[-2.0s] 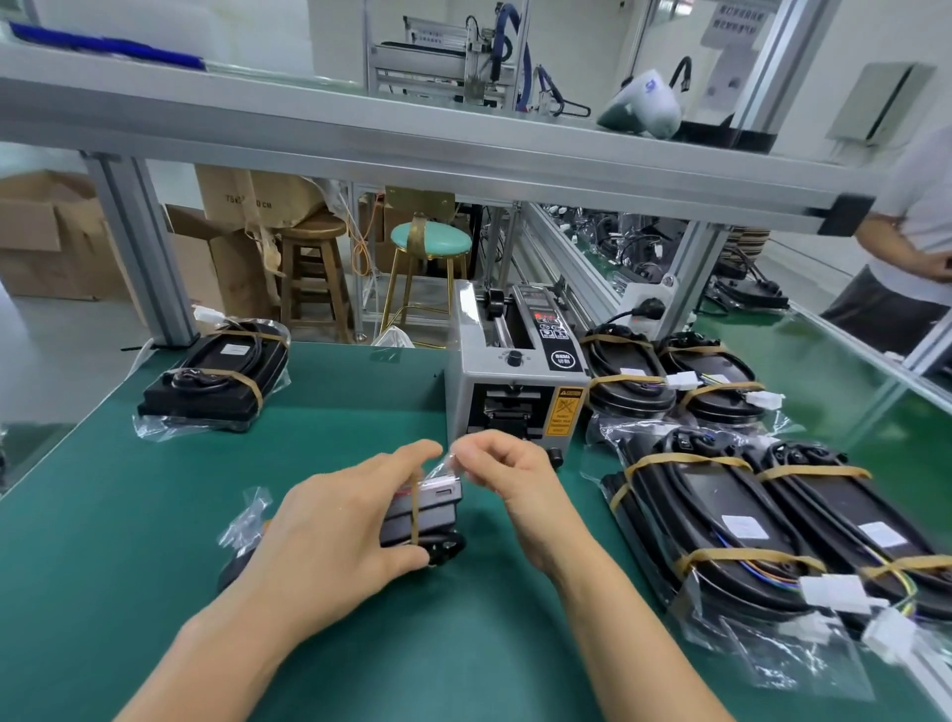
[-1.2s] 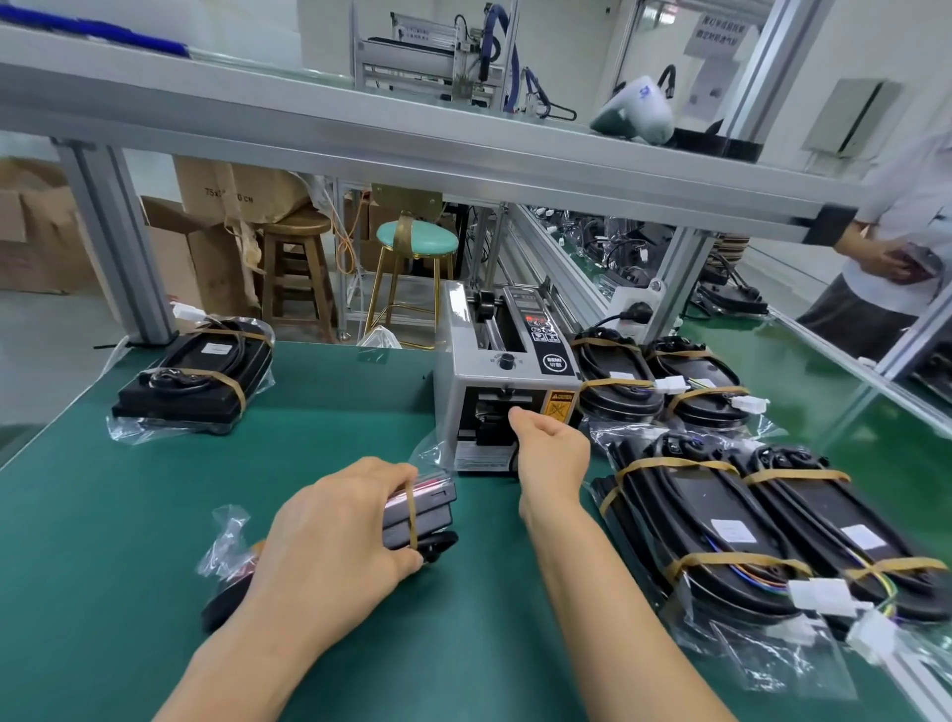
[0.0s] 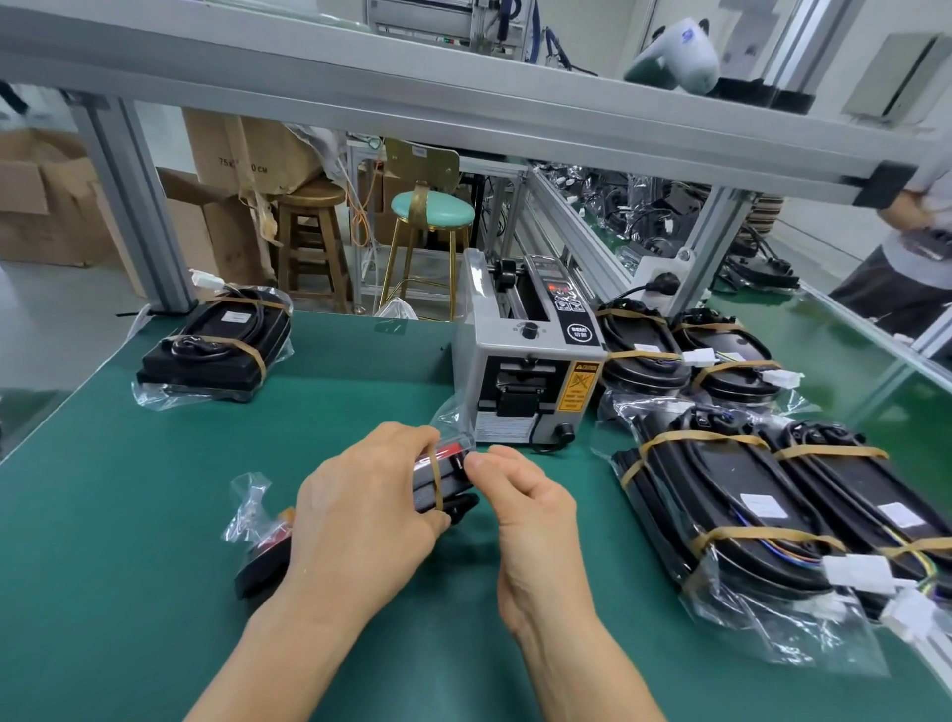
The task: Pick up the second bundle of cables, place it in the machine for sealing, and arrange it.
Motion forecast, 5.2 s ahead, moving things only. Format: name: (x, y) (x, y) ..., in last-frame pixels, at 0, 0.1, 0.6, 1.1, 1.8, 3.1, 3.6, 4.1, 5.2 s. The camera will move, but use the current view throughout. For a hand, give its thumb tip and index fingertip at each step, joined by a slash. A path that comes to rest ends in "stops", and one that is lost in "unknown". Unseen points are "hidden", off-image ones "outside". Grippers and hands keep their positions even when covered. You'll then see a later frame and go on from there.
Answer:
black lamp unit with banded cable and plastic wrap: (364, 521) (363, 521) (361, 526) (361, 529) (378, 508) (381, 468) (377, 456) (392, 434) (395, 443)
left hand: (448, 507)/(442, 430) (450, 507)/(440, 429) (451, 442)/(430, 450) (462, 449)/(430, 454) (448, 503)/(437, 449) (352, 519)/(339, 341) (375, 530)/(381, 400) (414, 496)/(404, 397) (439, 491)/(415, 404)
right hand: (463, 463)/(455, 463) (466, 462)/(454, 466) (466, 462)/(456, 476) (465, 467)/(458, 479) (444, 454)/(462, 440) (427, 488)/(420, 409) (425, 483)/(409, 401) (550, 410)/(550, 414) (438, 407)/(433, 411)

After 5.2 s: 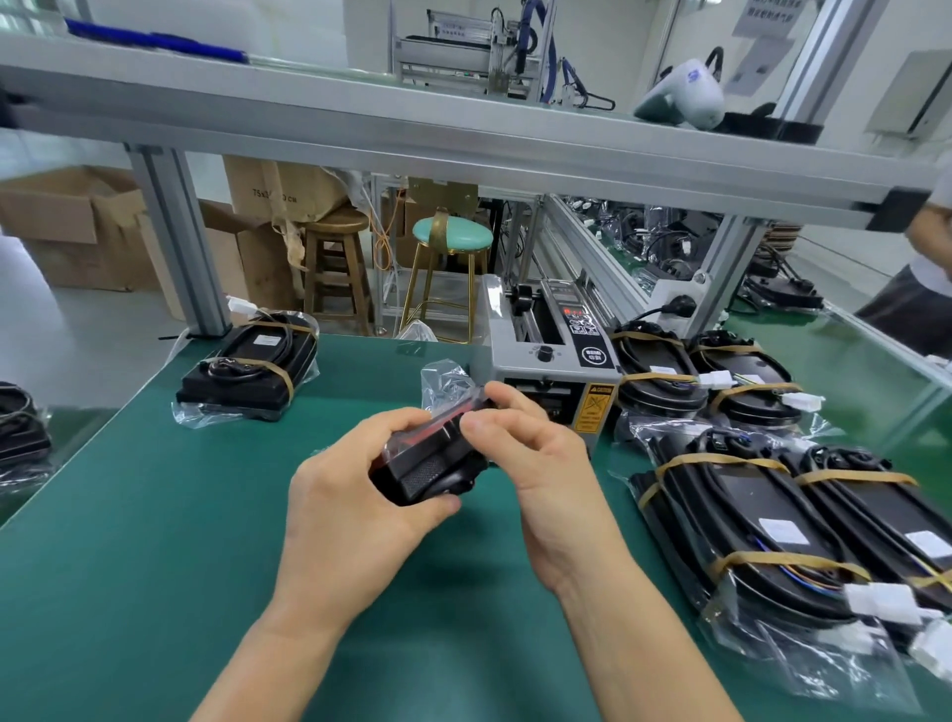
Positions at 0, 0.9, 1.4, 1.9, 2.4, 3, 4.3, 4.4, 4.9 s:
black lamp unit with banded cable and plastic wrap: (416, 462) (424, 464) (425, 461) (427, 464) (426, 463) (426, 459) (411, 465) (399, 456) (449, 480)
left hand: (458, 509)/(436, 425) (463, 516)/(438, 427) (462, 516)/(441, 428) (464, 516)/(442, 429) (466, 515)/(441, 429) (463, 513)/(438, 425) (444, 532)/(415, 426) (411, 534)/(376, 411) (392, 530)/(377, 390)
right hand: (457, 428)/(452, 432) (454, 432)/(453, 444) (453, 428)/(448, 445) (456, 433)/(449, 445) (455, 432)/(447, 441) (456, 428)/(446, 436) (459, 418)/(476, 388) (468, 436)/(490, 380) (493, 509)/(471, 439)

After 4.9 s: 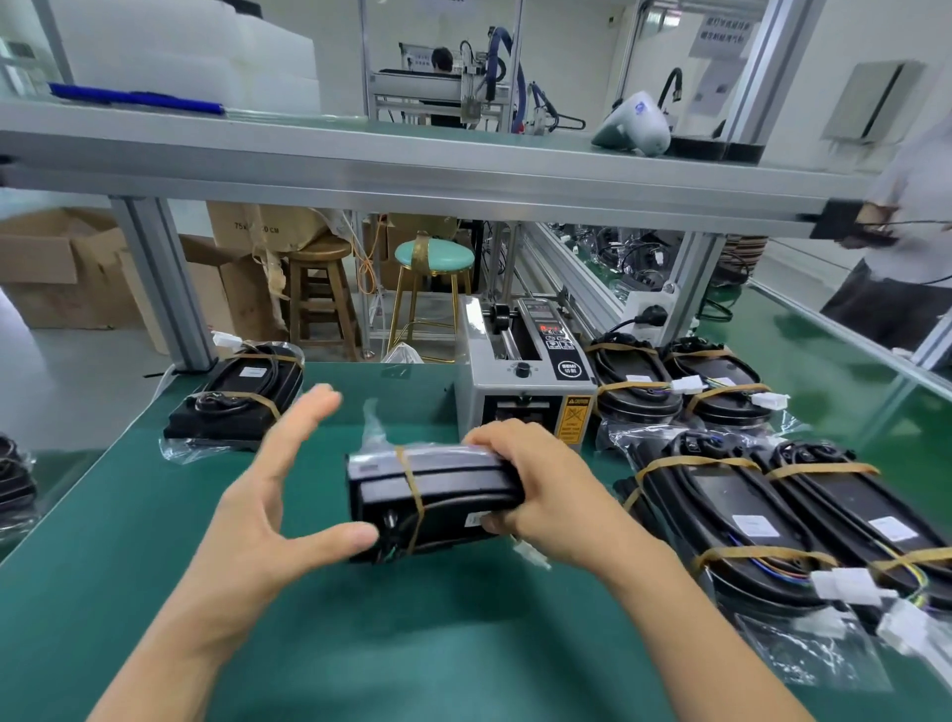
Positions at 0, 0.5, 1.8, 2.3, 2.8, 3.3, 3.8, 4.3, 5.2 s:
black lamp unit with banded cable and plastic wrap: (434, 499) (430, 517) (397, 520) (360, 523) stops
left hand: (379, 550)/(359, 415) (382, 567)/(379, 492) (371, 591)/(350, 512) (376, 567)/(351, 500) (386, 576)/(359, 511) stops
right hand: (478, 524)/(454, 457) (533, 492)/(523, 432) (525, 415)/(530, 416) (381, 495)/(379, 505) (347, 534)/(341, 543) (347, 531)/(342, 537) (355, 538)/(348, 551) (352, 530)/(344, 542) (353, 530)/(346, 548)

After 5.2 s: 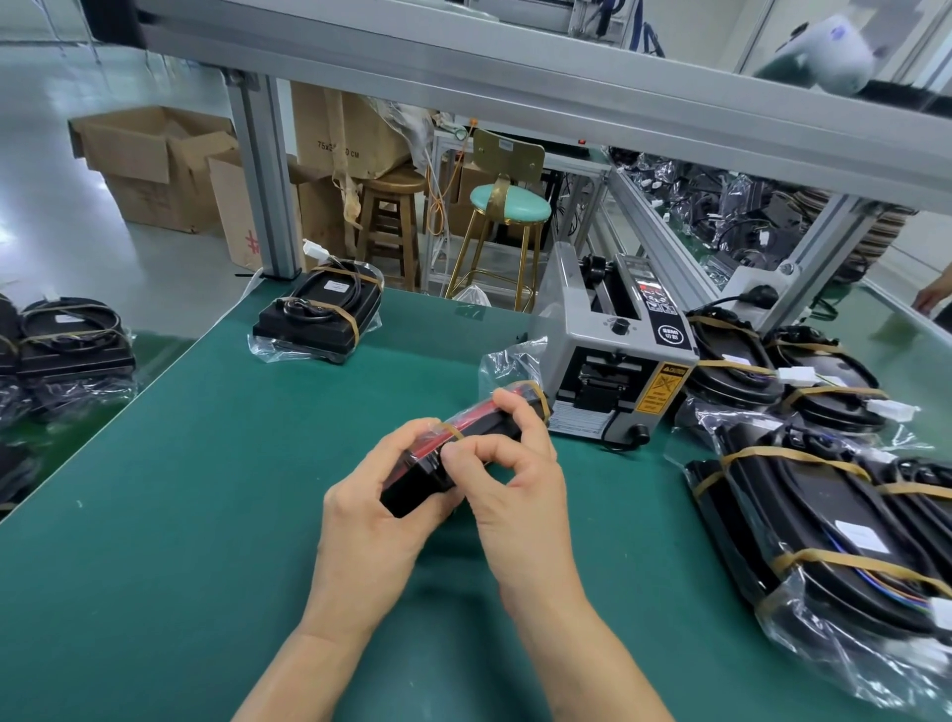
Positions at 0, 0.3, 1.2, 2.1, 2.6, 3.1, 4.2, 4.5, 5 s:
black lamp unit with banded cable and plastic wrap: (452, 450) (453, 450) (454, 450) (456, 456) (456, 460) (469, 465) (458, 475) (455, 473) (455, 465)
left hand: (462, 496)/(448, 431) (459, 499)/(448, 436) (464, 497)/(450, 433) (469, 505)/(456, 437) (418, 520)/(409, 435) (516, 477)/(514, 417) (479, 409)/(477, 415) (485, 410)/(488, 407) (461, 502)/(492, 421)
right hand: (440, 451)/(436, 465) (440, 456)/(439, 473) (438, 453)/(438, 466) (444, 448)/(483, 399) (503, 432)/(537, 372) (538, 428)/(517, 410) (503, 445)/(505, 431) (507, 414)/(509, 434) (606, 395)/(594, 401)

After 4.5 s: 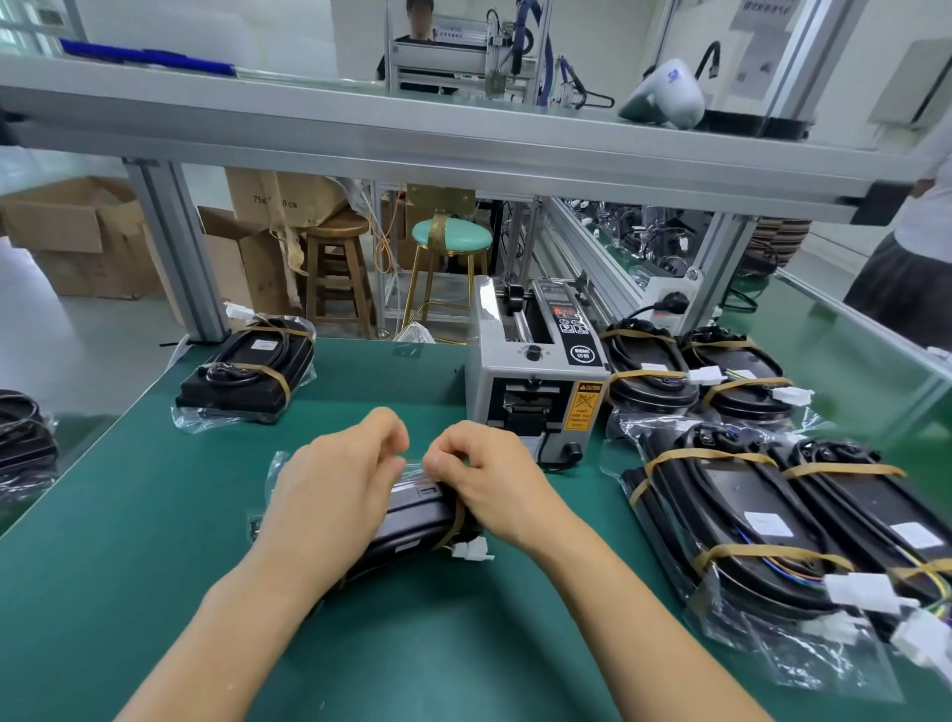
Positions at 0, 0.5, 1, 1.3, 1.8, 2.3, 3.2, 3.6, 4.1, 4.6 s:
left hand: (399, 457)/(401, 454) (385, 554)/(409, 466) (395, 543)/(409, 470) (411, 527)/(404, 455) (411, 532)/(403, 465) (410, 531)/(405, 462) (408, 532)/(406, 464) (407, 534)/(406, 468) stops
right hand: (426, 456)/(429, 476) (527, 421)/(515, 429) (533, 398)/(536, 403) (505, 408)/(502, 417) (421, 476)/(417, 496) (419, 482)/(410, 505) (419, 479)/(413, 500) (422, 486)/(419, 511) (425, 488)/(417, 511) (433, 483)/(446, 462)

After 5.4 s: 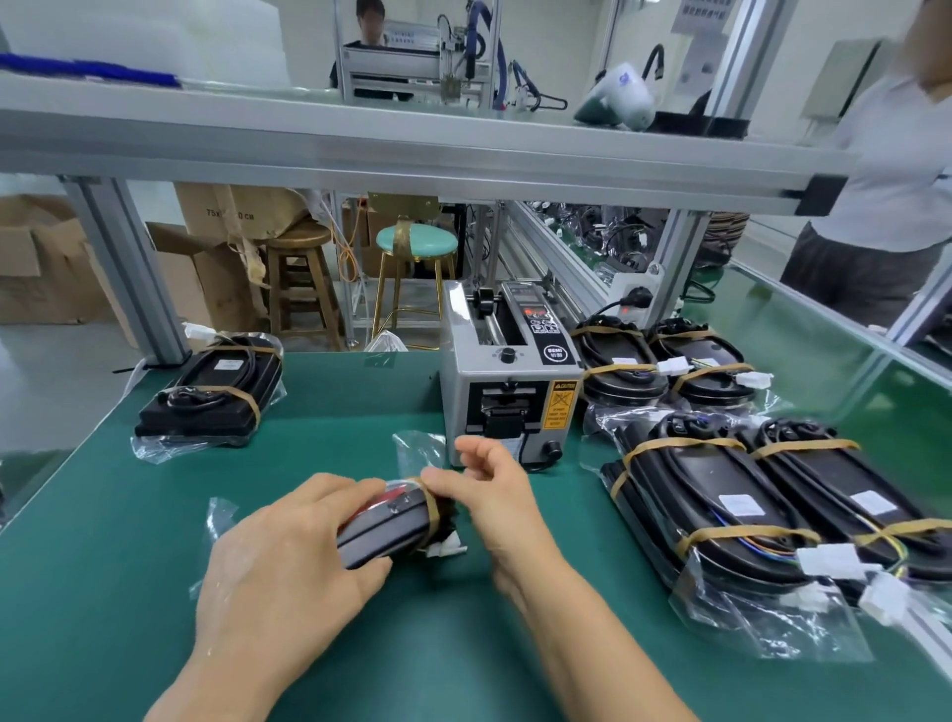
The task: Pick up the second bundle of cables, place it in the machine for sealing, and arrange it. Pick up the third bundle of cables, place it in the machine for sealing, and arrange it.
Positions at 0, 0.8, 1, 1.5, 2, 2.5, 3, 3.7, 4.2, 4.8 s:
black lamp unit with banded cable and plastic wrap: (354, 536) (381, 498) (357, 512) (333, 552) (323, 449) (319, 382) (315, 388) (322, 393) stops
black lamp unit with banded cable and plastic wrap: (716, 496) (716, 496) (716, 496) (716, 496) (716, 496) (716, 496) (716, 496) (716, 496) (720, 504) (609, 506)
left hand: (394, 564)/(402, 496) (349, 559)/(286, 414) (350, 581)/(267, 387) (301, 625)/(309, 465) (291, 457)/(296, 440) (289, 415)/(250, 406) (314, 463)/(283, 426) (468, 515)/(465, 480) (738, 477)/(704, 490) (583, 495)/(604, 493)
right hand: (427, 473)/(440, 441) (408, 522)/(417, 429) (389, 537)/(394, 435) (373, 510)/(356, 430) (334, 445)/(392, 381) (333, 404)/(341, 393) (332, 404)/(364, 405) (594, 507)/(606, 401) (681, 570)/(701, 464) (775, 568)/(839, 397)

